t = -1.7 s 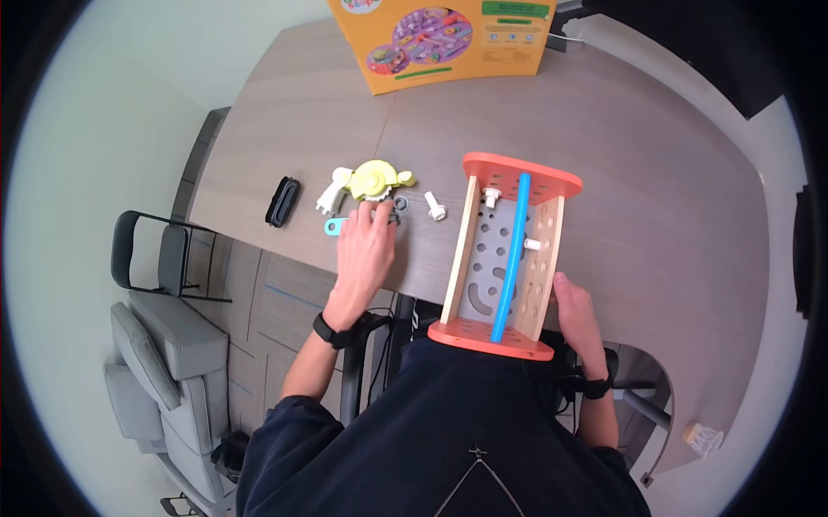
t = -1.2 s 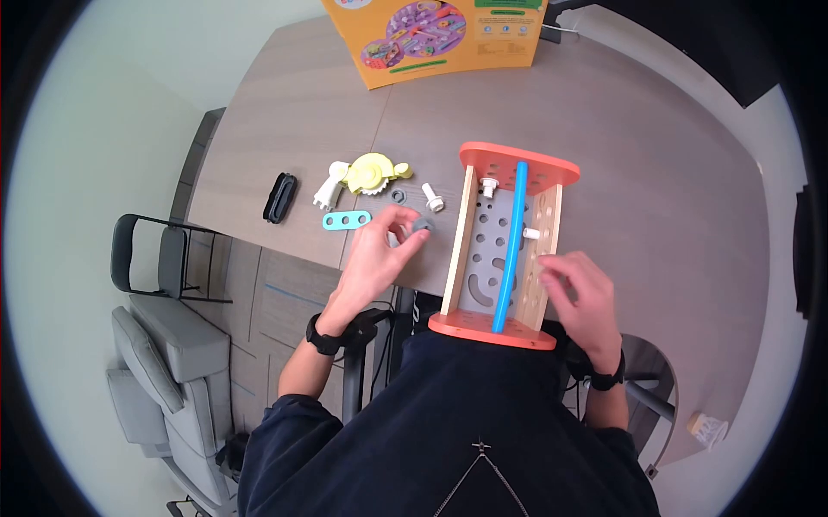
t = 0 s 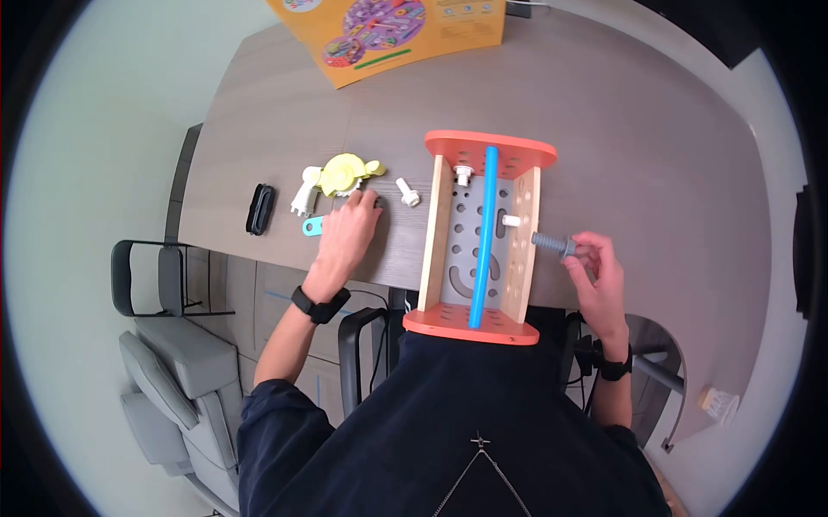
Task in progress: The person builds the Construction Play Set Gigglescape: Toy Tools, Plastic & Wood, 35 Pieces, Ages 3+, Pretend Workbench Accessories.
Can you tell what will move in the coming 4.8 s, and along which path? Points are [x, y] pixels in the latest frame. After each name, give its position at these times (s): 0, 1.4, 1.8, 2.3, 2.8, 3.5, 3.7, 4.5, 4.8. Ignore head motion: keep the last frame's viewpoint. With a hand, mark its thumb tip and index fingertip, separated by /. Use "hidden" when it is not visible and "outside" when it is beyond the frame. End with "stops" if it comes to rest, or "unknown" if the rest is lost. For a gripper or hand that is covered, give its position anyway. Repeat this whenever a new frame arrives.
gray toy bolt: [554, 244] [532, 271] stops
gray toy nut: [379, 202] [514, 264] [515, 263] hidden hidden hidden hidden hidden hidden
left hand: [378, 210]/[369, 200] [504, 272]/[508, 254] [509, 274]/[508, 257] stops
right hand: [565, 261]/[572, 239] [540, 280]/[542, 265] [541, 280]/[544, 264] [541, 264]/[536, 271] [543, 274]/[541, 266] [538, 271]/[533, 269] [539, 270]/[536, 269] [539, 274]/[537, 264] [538, 281]/[536, 272]

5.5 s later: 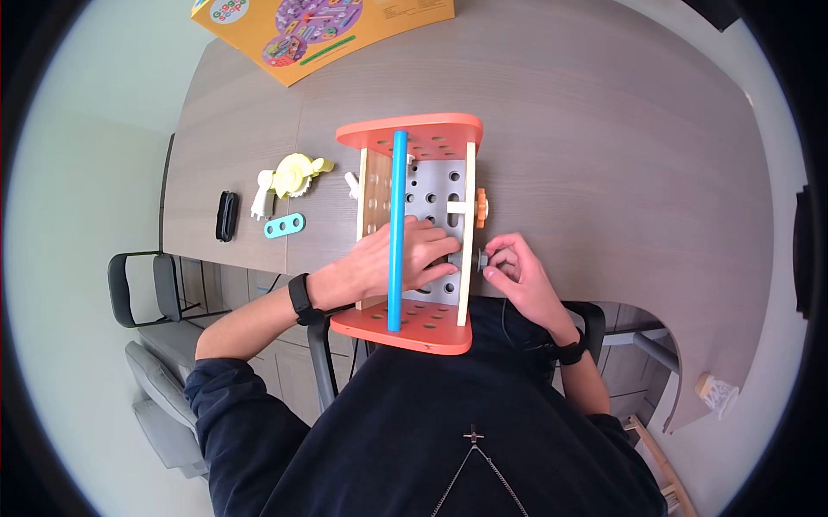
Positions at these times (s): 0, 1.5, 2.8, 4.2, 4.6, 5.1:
wooden toy toolbox with orange ends: [414, 233] [414, 233] [417, 232] [468, 183] [455, 181] [431, 180]
gray toy bolt: [481, 261] [476, 262] hidden [542, 222] [500, 239] [463, 241]
left hand: [450, 271]/[450, 252] [448, 272]/[452, 251] [446, 272]/[448, 252] [330, 197]/[349, 175] [333, 207]/[339, 182] [340, 199]/[336, 174]
right hand: [487, 262]/[487, 250] [481, 275]/[479, 268] [475, 253]/[469, 267] [498, 248]/[553, 154] [508, 231]/[465, 210] [473, 236]/[423, 224]

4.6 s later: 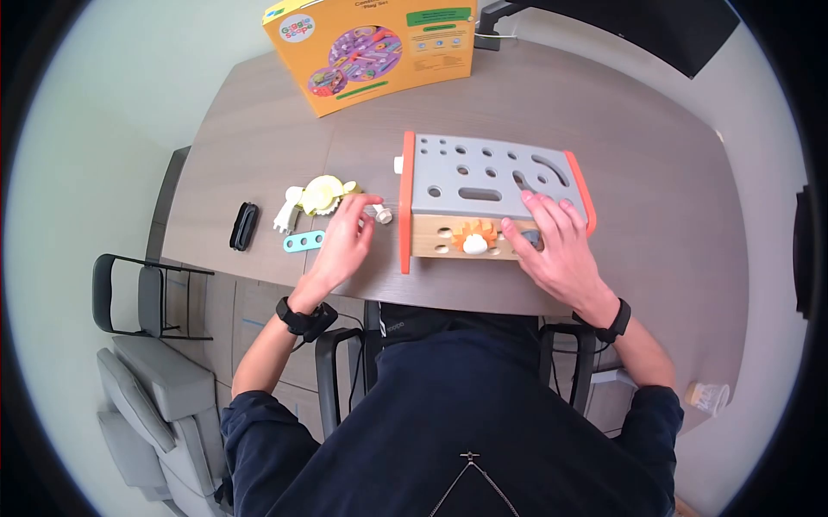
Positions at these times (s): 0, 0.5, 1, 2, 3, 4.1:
wooden toy toolbox with orange ends: [492, 198] [468, 200] [464, 202] [427, 210] stops
gray toy bolt: [530, 238] [497, 246] [482, 250] hidden hidden [459, 258]
white toy bolt: [382, 213] [400, 196] [436, 165] [499, 198] [502, 207] [502, 213]
left hand: [369, 222]/[377, 201] [372, 219]/[371, 196] [446, 183]/[434, 151] [510, 209]/[483, 193] [496, 219]/[495, 153] [485, 224]/[482, 161]
right hand: [529, 242]/[501, 219] [497, 250]/[461, 234] [485, 255]/[445, 240] [521, 204]/[502, 192] [509, 223]/[495, 201] [511, 222]/[502, 203]

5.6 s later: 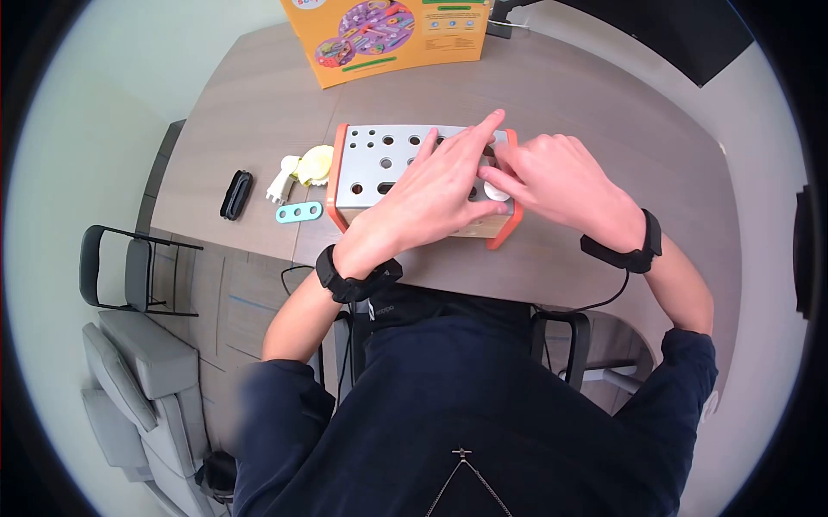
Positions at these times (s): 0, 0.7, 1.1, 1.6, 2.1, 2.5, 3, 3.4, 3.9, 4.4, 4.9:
left hand: [496, 202]/[494, 112] [483, 194]/[475, 106] [486, 199]/[493, 114] [482, 198]/[491, 116] [480, 197]/[488, 118] [489, 202]/[502, 130] [481, 216]/[484, 152] [485, 214]/[488, 142] [487, 216]/[487, 145] [496, 207]/[487, 145] [281, 174]/[277, 148]
right hand: [491, 173]/[513, 164] [489, 195]/[503, 187] [488, 192]/[500, 180] [491, 194]/[495, 180] [489, 194]/[493, 175] [500, 188]/[518, 176] [490, 178]/[521, 189] [485, 176]/[515, 175] [494, 175]/[521, 192] [504, 169]/[523, 183] [542, 139]/[565, 165]

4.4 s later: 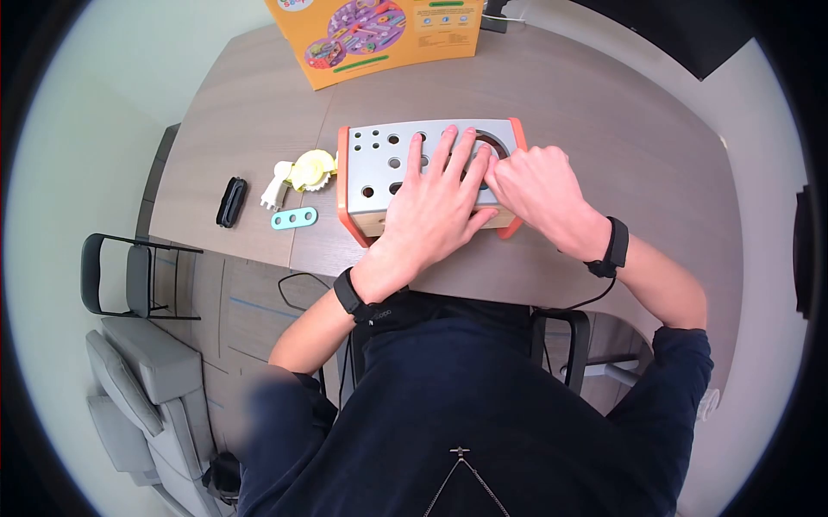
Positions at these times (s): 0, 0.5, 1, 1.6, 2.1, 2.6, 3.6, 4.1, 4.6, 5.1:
yellow toy circular saw: [309, 172] [309, 171] [297, 118] [365, 118] [362, 145] [365, 150] [364, 146] [367, 146] [363, 140] [363, 168]
teal three-hole strip: [294, 218] [294, 218] [294, 218] [294, 218] [294, 218] [294, 218] [367, 199] [374, 197] [370, 191] [370, 191]
left hand: [491, 210]/[482, 147] [275, 180]/[270, 154] [293, 155]/[296, 152] [360, 133]/[356, 108] [360, 148]/[355, 117] [330, 166]/[335, 132] [361, 212]/[357, 173] [368, 211]/[361, 172] [367, 219]/[336, 149] [364, 216]/[333, 149]
right hand: [499, 171]/[519, 186] [539, 141]/[563, 167] [485, 98]/[520, 113] [299, 39]/[327, 72] [306, 101]/[330, 119] [313, 108]/[333, 118] [312, 100]/[332, 115] [312, 103]/[332, 117] [308, 80]/[324, 105] [334, 125]/[335, 112]

